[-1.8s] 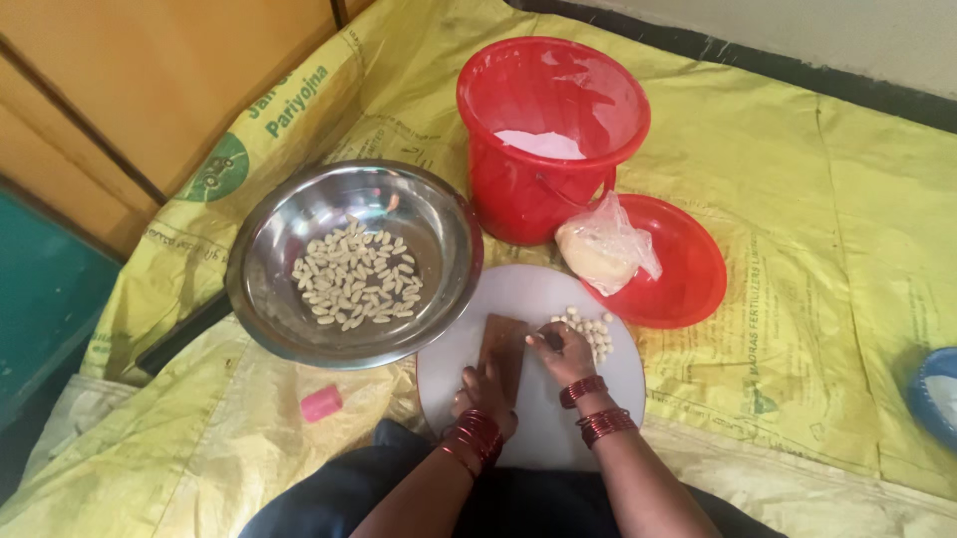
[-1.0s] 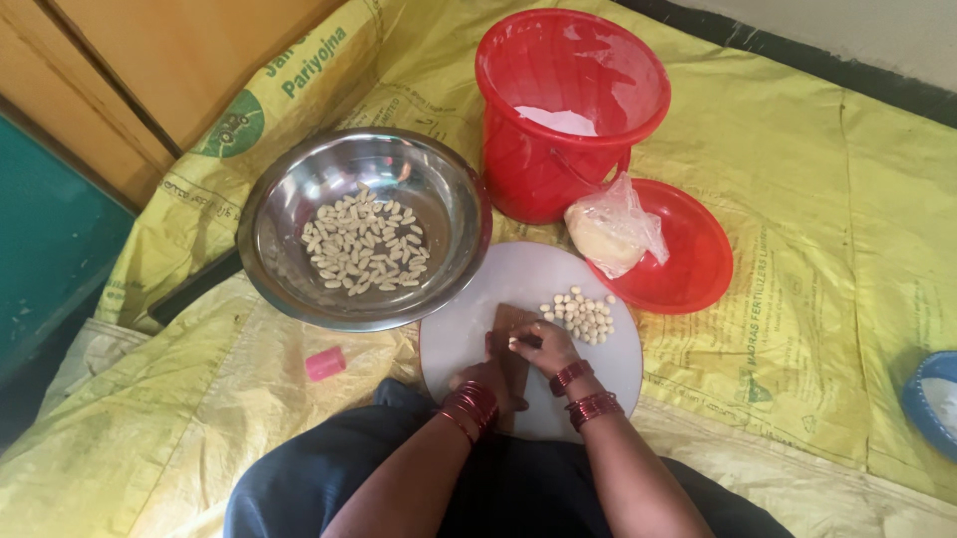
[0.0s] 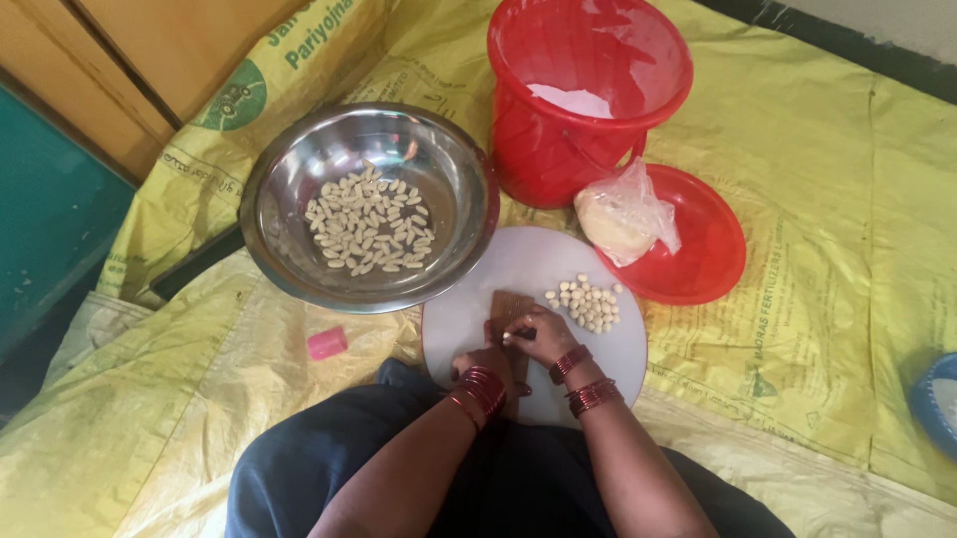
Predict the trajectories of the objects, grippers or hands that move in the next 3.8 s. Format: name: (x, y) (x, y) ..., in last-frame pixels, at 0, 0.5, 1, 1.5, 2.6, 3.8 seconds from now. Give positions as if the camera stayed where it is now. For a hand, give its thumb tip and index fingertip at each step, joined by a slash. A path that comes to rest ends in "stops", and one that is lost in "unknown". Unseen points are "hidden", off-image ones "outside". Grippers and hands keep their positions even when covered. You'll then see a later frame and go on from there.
small dough piece: (507, 336) (508, 331) (518, 309) (517, 304) (508, 322) (504, 332)
left hand: (530, 396)/(489, 320) (529, 403)/(497, 325) (529, 402)/(485, 323) (529, 399)/(491, 323) (523, 396)/(507, 323) (522, 397)/(506, 330)
right hand: (510, 341)/(512, 331) (508, 337)/(526, 322) (526, 301)/(533, 302) (517, 308)/(522, 294) (508, 327)/(512, 317) (507, 335)/(511, 327)

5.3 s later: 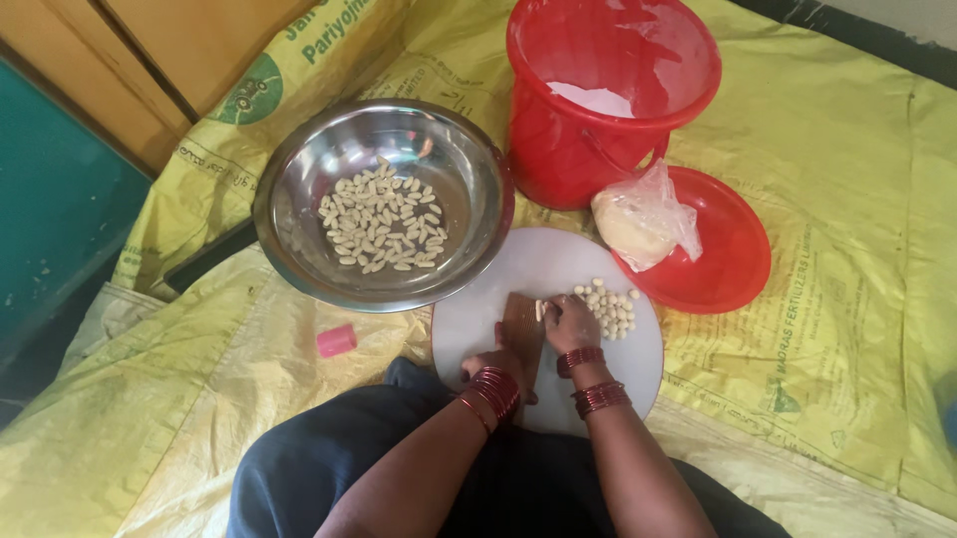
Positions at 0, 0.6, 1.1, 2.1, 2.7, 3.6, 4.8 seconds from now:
ridged wooden board: (519, 347) (527, 350) (537, 355) (557, 379) stops
small dough piece: (538, 309) (548, 319) (547, 315) (535, 302) (529, 303) (558, 294) hidden
left hand: (536, 406)/(494, 323) (534, 408)/(506, 342) (536, 409)/(507, 336) (526, 306)/(526, 302) (522, 302)/(521, 302) (547, 292)/(551, 293) (476, 241)/(546, 242)
right hand: (549, 305)/(551, 304) (566, 301)/(558, 293) (546, 320)/(549, 311) (538, 313)/(534, 296) (531, 313)/(529, 294) (564, 310)/(561, 292) (528, 319)/(521, 308)

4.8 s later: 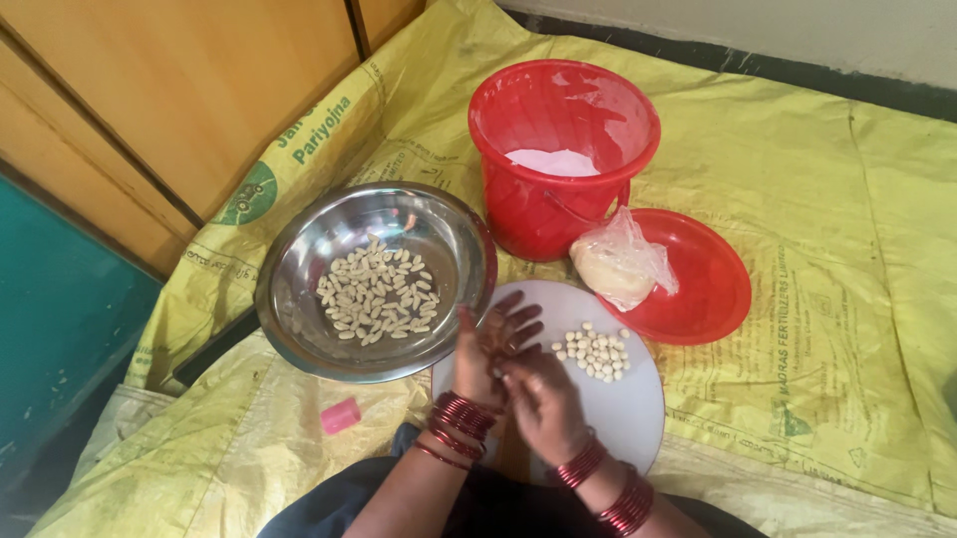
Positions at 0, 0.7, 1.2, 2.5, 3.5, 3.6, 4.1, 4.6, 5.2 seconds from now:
ridged wooden board: (510, 421) (510, 421) (510, 421) (510, 421) (510, 421) (522, 414) (529, 381) (545, 340) (544, 361)
small dough piece: hidden hidden hidden hidden (526, 360) (551, 341) (577, 327) (569, 328) (555, 339)
left hand: (450, 307)/(518, 297) (419, 311)/(488, 286) (426, 316)/(488, 287) (452, 320)/(515, 301) (516, 332)/(521, 322) (545, 378)/(507, 349) (547, 396)/(491, 337) (543, 355)/(553, 322) (560, 364)/(560, 319)
right hand: (508, 372)/(499, 363) (524, 392)/(491, 351) (528, 400)/(494, 349) (528, 406)/(497, 346) (528, 369)/(528, 343) (551, 352)/(554, 332) (575, 339)/(575, 321) (570, 343)/(571, 323) (560, 349)/(565, 340)

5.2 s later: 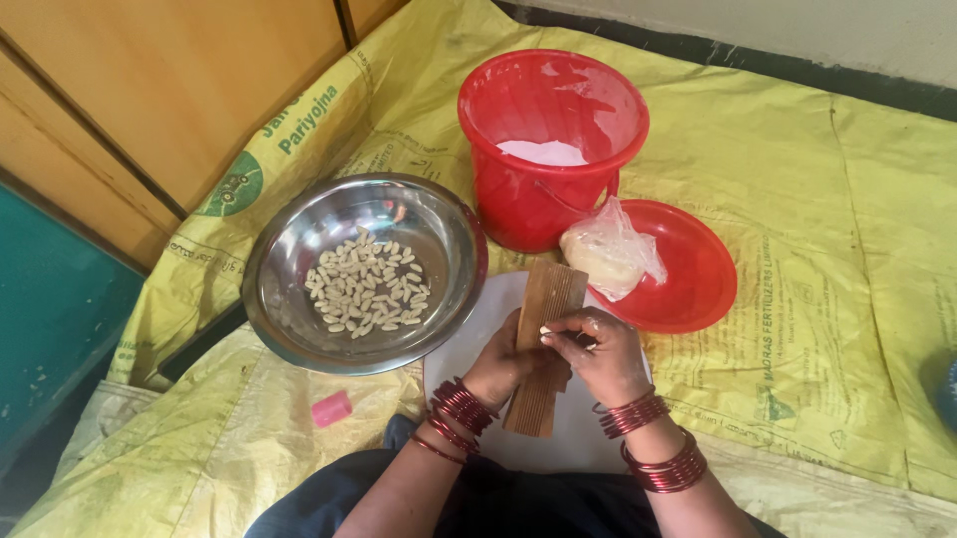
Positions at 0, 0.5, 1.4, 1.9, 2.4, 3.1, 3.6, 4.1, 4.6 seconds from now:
ridged wooden board: (543, 350) (551, 359) (549, 360) (542, 358) (520, 341) (502, 328) (499, 334) (511, 332) (527, 336)
small dough piece: (544, 330) (555, 336) (560, 311) (570, 303) (586, 317) hidden hidden hidden hidden
left hand: (549, 355)/(549, 310) (554, 372)/(557, 326) (550, 369)/(558, 325) (549, 364)/(553, 322) (533, 338)/(527, 304) (533, 327)/(517, 285) (515, 332)/(491, 278) (524, 334)/(509, 287) (533, 341)/(531, 306)
right hand: (549, 340)/(554, 331) (554, 338)/(584, 288) (553, 320)/(579, 288) (568, 319)/(585, 295) (592, 324)/(583, 316) (523, 315)/(528, 286) (561, 362)/(547, 334) (563, 305)/(564, 293) (576, 322)/(573, 304)

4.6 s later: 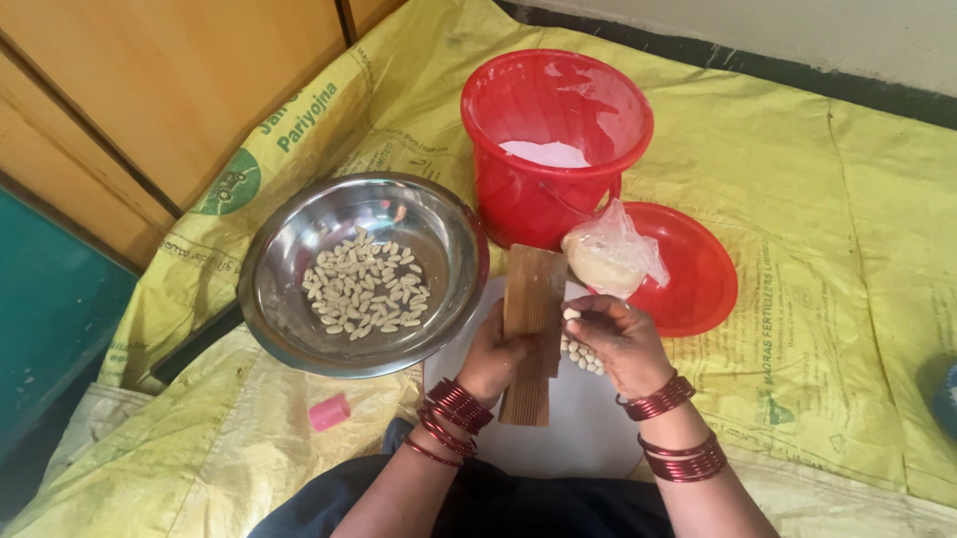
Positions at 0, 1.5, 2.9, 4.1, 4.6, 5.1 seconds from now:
ridged wooden board: (531, 335) (543, 359) (508, 336) (531, 351) (544, 358) (544, 366)
small dough piece: (571, 314) (564, 306) (561, 375) stops
small dough piece: hidden hidden hidden (539, 328) (551, 328) (560, 315)
left hand: (533, 340)/(531, 305) (548, 362)/(552, 320) (504, 324)/(501, 301) (525, 335)/(531, 319) (527, 355)/(544, 324) (526, 360)/(541, 329)
right hand: (578, 322)/(574, 304) (565, 313)/(591, 270) (557, 345)/(560, 344) (541, 338)/(547, 325) (549, 330)/(583, 279) (583, 287)/(585, 281)

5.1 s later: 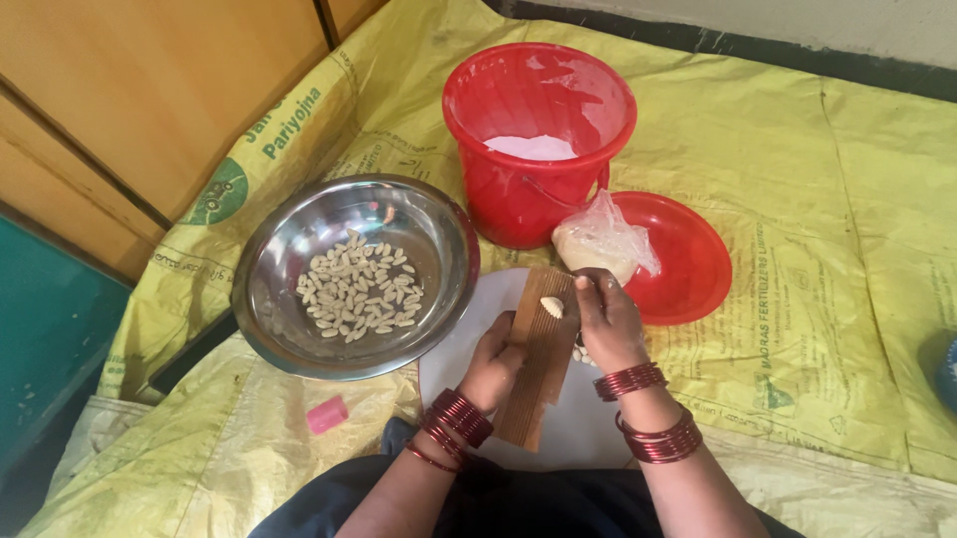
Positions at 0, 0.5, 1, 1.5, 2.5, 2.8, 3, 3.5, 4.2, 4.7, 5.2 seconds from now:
ridged wooden board: (538, 359) (531, 350) (511, 339) (513, 342) (514, 341) (516, 338) (517, 339) (529, 336) (540, 339) (536, 342) (529, 338)
small dough piece: (552, 306) (557, 292) (566, 337) (575, 385) stops
small dough piece: hidden hidden hidden hidden hidden hidden (560, 301) (530, 316) (550, 306) (546, 297) (548, 289)
left hand: (520, 353)/(534, 322) (514, 347)/(526, 312) (497, 331)/(498, 313) (499, 331)/(499, 313) (500, 331)/(501, 311) (500, 332)/(506, 311) (502, 332)/(511, 309) (523, 339)/(522, 301) (536, 349)/(533, 309) (536, 344)/(527, 311) (533, 341)/(520, 308)
right hand: (574, 277)/(576, 271) (557, 297)/(569, 288) (566, 342)/(569, 339) (566, 351)/(560, 332) (584, 314)/(579, 313) (590, 287)/(584, 274) (560, 301)/(558, 286) (532, 325)/(539, 307) (553, 300)/(580, 264) (541, 312)/(573, 261) (575, 287)/(572, 277)

